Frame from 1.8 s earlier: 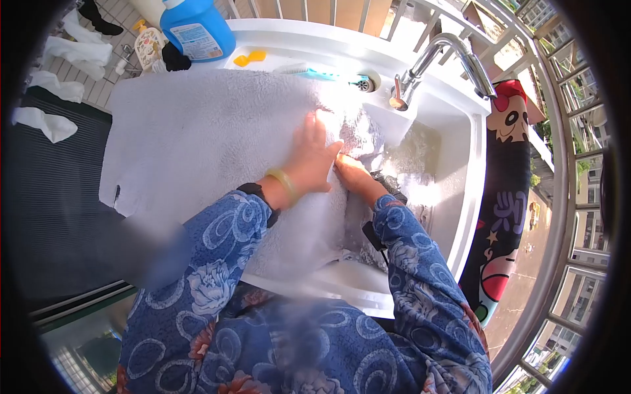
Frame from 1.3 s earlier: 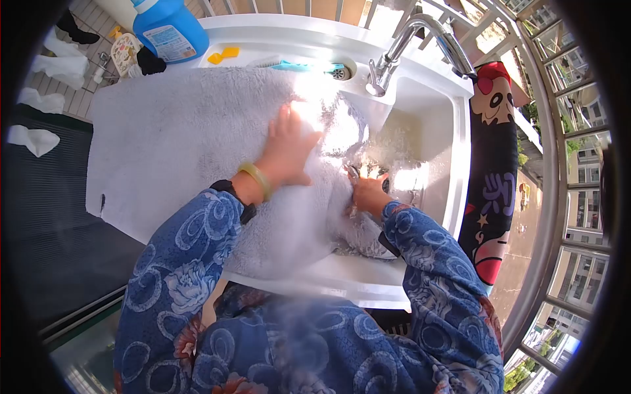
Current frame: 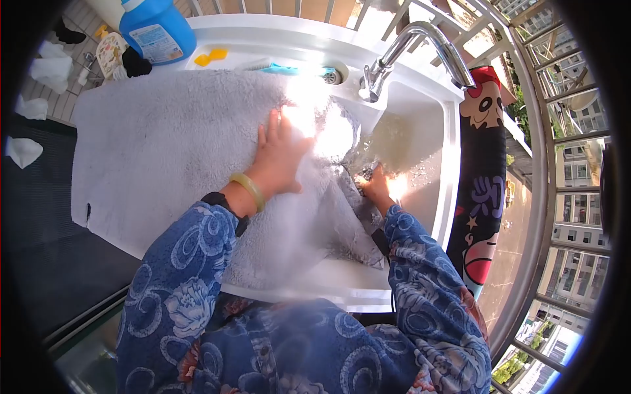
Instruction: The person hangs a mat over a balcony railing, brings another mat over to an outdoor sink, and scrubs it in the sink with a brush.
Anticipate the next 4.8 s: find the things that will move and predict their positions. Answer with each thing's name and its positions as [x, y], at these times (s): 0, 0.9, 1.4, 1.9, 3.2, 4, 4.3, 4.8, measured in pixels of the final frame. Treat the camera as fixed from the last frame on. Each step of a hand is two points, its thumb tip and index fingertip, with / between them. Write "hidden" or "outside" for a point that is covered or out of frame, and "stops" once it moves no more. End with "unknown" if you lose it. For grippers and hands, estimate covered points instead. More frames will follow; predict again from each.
fluffy light grey mat: [235, 158] [230, 160] [229, 160] [209, 148] [231, 158] stops
right hand: [358, 177]/[377, 160] [324, 226]/[323, 206] [363, 169]/[370, 150] [351, 145]/[336, 144] [364, 170]/[365, 174] [318, 201]/[321, 206] [354, 178]/[358, 179] [338, 229]/[356, 194]

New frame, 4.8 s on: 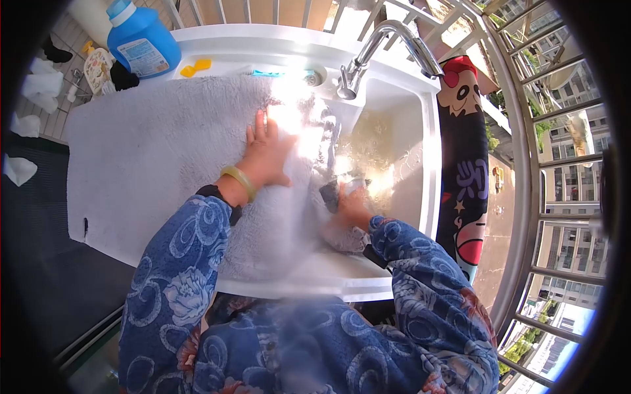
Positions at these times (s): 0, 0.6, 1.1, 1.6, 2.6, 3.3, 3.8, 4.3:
fluffy light grey mat: [219, 163] [216, 164] [220, 162] [218, 159] [213, 163] [250, 192] [287, 157] [258, 166]
left hand: [286, 182]/[293, 135] [285, 182]/[292, 135] [288, 180]/[294, 134] [288, 180]/[294, 134] [293, 180]/[298, 137] [297, 184]/[306, 144] [343, 239]/[370, 224] [352, 226]/[378, 214]
right hand: [329, 224]/[343, 189] [369, 205]/[393, 198] [345, 217]/[346, 211] [349, 184]/[365, 189] [313, 204]/[314, 192] [389, 264]/[391, 257] [393, 272]/[395, 270] [395, 274]/[396, 273]

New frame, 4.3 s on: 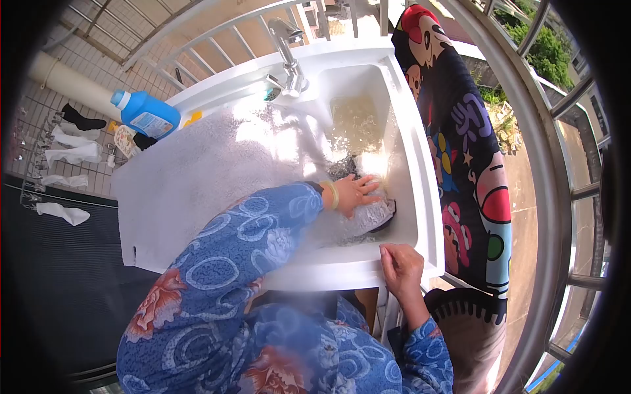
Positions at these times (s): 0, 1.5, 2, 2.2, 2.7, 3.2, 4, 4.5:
fluffy light grey mat: [242, 177] [175, 203] [197, 202] [203, 200] [211, 193] [198, 199] [204, 199] [207, 199]
turquoise scrub brush: [267, 96] [241, 104] [310, 132] [374, 174] [359, 172] [359, 159] [329, 179] [322, 176]
left hand: [350, 217]/[376, 197] [226, 235]/[216, 204] [233, 234]/[223, 204] stops
right hand: [384, 251]/[385, 249] [245, 101]/[242, 99] [310, 150]/[313, 141] [356, 171]/[364, 174] [352, 170]/[365, 169] [340, 157]/[353, 170] [315, 179]/[333, 187] [306, 184]/[317, 167]

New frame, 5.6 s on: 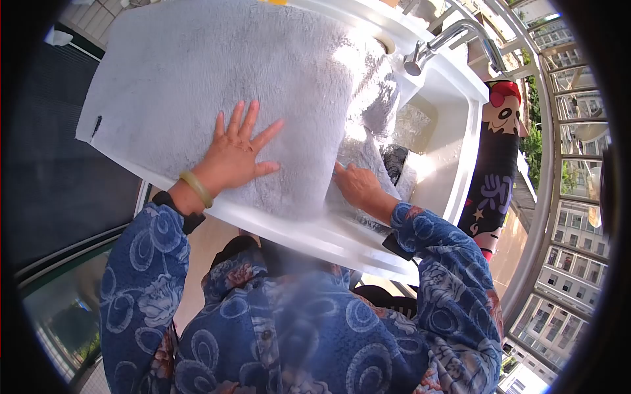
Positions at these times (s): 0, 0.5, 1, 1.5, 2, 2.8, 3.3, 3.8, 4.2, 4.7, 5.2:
turquoise scrub brush: [355, 182] [354, 216] [355, 212] [405, 202] [386, 197] [417, 214] [416, 202] [393, 202] [413, 187] [403, 194] [414, 164]
right hand: [347, 179]/[342, 158] [327, 196]/[325, 182] [341, 208]/[338, 201] [382, 206]/[369, 192] [365, 200]/[352, 188] [408, 211]/[398, 200] [405, 184]/[396, 181] [373, 208]/[361, 201] [405, 165]/[396, 176] [403, 178]/[383, 175] [410, 139]/[414, 133]

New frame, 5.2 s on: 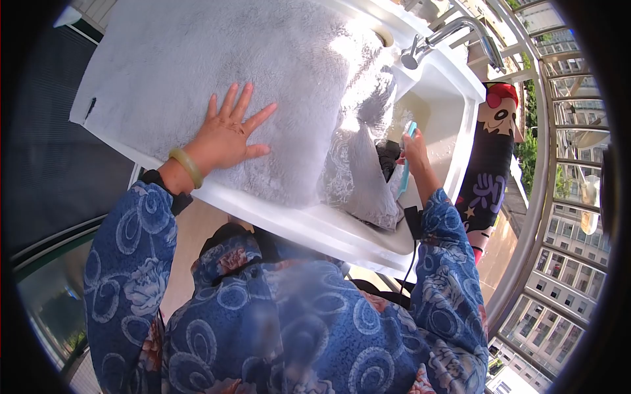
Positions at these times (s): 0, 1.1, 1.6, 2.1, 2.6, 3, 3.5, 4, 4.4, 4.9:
fluffy light grey mat: hidden [278, 90] [286, 84] [280, 98] [278, 104] [269, 116] [276, 102] [283, 117] [306, 108] [301, 126]
turquoise scrub brush: [407, 158] [389, 155] [368, 150] [366, 151] [414, 177] [350, 194] [412, 155] [377, 139] [400, 120] [356, 117]
right hand: [405, 132]/[408, 127] [383, 136]/[389, 131] [353, 158]/[377, 149] [360, 157]/[369, 152] [395, 191]/[407, 186] [340, 219]/[347, 210] [395, 160]/[416, 152] [368, 144]/[372, 139] [397, 116]/[401, 110] [347, 119]/[349, 109]

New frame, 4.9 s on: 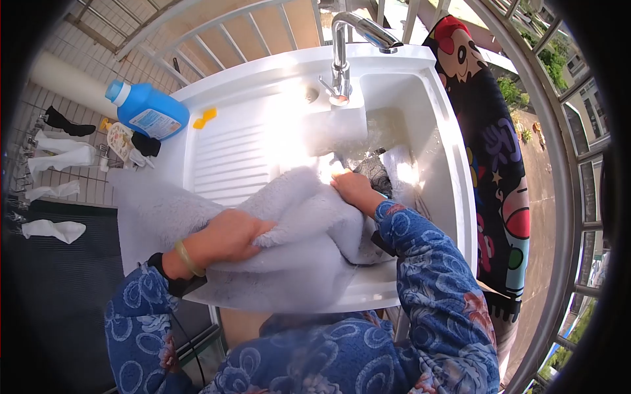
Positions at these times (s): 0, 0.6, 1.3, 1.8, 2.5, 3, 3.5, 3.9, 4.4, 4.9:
fluffy light grey mat: [276, 236] [271, 232] [264, 232] [270, 232] [274, 240] [290, 236] [279, 237] [279, 231] [275, 230] [277, 236]
turquoise scrub brush: [340, 174] [342, 169] [353, 172] [355, 155] [359, 172] [389, 178] [345, 194] [387, 168] [338, 173] [439, 185]
left hand: [256, 248]/[273, 230] [260, 243]/[281, 217] [260, 240]/[286, 215] [262, 240]/[287, 214] [290, 234]/[328, 197] [252, 212]/[281, 195] [200, 258]/[222, 240] [211, 259]/[230, 238] [260, 228]/[257, 169] [242, 226]/[236, 209]
right hand: [333, 181]/[331, 170] [334, 172]/[333, 162] [347, 171]/[348, 167] [344, 158]/[343, 150] [357, 178]/[356, 169] [376, 164]/[375, 144] [346, 205]/[332, 189] [382, 173]/[382, 153] [334, 177]/[339, 170] [426, 177]/[432, 170]

